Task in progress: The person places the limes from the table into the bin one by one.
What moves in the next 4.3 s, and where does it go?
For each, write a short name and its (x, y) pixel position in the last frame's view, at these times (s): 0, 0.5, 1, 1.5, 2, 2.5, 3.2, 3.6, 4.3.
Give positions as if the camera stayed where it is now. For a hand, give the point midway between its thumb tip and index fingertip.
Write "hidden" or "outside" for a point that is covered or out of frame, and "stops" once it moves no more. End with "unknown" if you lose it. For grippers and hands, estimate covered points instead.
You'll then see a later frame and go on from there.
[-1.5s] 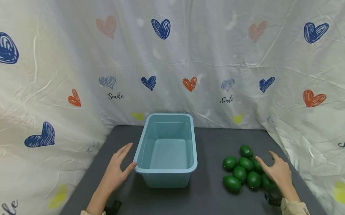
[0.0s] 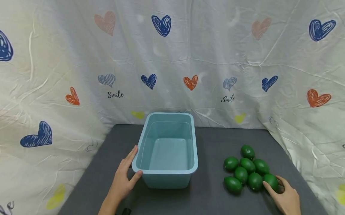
green lime: (270, 183) (271, 183) (271, 181) (270, 175) (263, 167) (249, 162) (225, 155) (218, 154) (206, 144)
right hand: (257, 176) (259, 180) (259, 178) (258, 171) (252, 164) (237, 159) (214, 153) (207, 151) (195, 144)

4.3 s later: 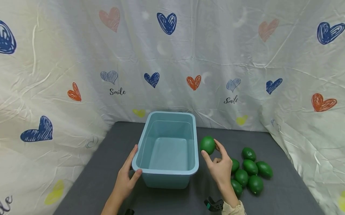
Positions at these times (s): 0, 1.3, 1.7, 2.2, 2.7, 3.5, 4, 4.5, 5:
green lime: (208, 145) (180, 161) (180, 161) hidden hidden hidden hidden hidden hidden
right hand: (197, 145) (182, 142) (186, 144) (198, 148) (213, 157) (229, 174) (226, 180) (220, 185) (219, 183)

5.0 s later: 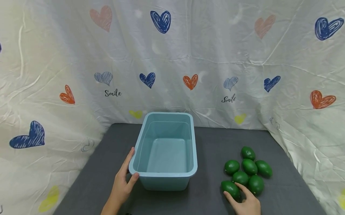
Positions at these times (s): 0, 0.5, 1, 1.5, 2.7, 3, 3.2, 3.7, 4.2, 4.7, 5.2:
green lime: (230, 189) (223, 180) (217, 170) (212, 155) (191, 145) (189, 145) (188, 145) (168, 171) stops
right hand: (219, 184) (210, 175) (205, 165) (200, 152) (180, 142) (178, 142) (177, 142) (178, 141) (193, 140) (207, 145) (218, 152)

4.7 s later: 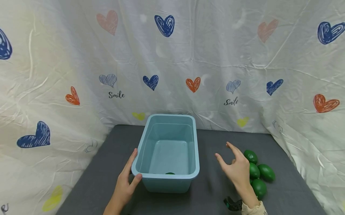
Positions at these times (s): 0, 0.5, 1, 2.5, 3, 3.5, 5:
green lime: (243, 182) (243, 182) (243, 182) (242, 182) (242, 180) (242, 180) (235, 170)
right hand: (209, 147) (220, 154) (226, 162) (230, 178) (229, 177) (229, 177) (223, 166)

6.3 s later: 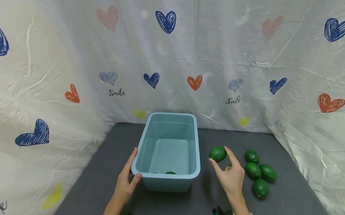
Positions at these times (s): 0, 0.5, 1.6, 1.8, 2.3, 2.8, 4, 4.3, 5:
green lime: (218, 154) (213, 146) (192, 142) (189, 142) (174, 148) stops
right hand: (205, 151) (199, 144) (180, 140) (177, 141) (176, 140) (180, 141) (214, 151) (218, 155) (224, 163)

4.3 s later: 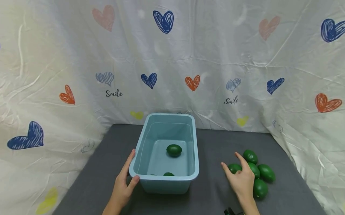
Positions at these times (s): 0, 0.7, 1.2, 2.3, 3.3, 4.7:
green lime: (234, 170) (234, 171) (234, 171) (234, 170) (234, 163) (222, 152)
right hand: (216, 156) (222, 163) (222, 167) (223, 167) (222, 160) (210, 150)

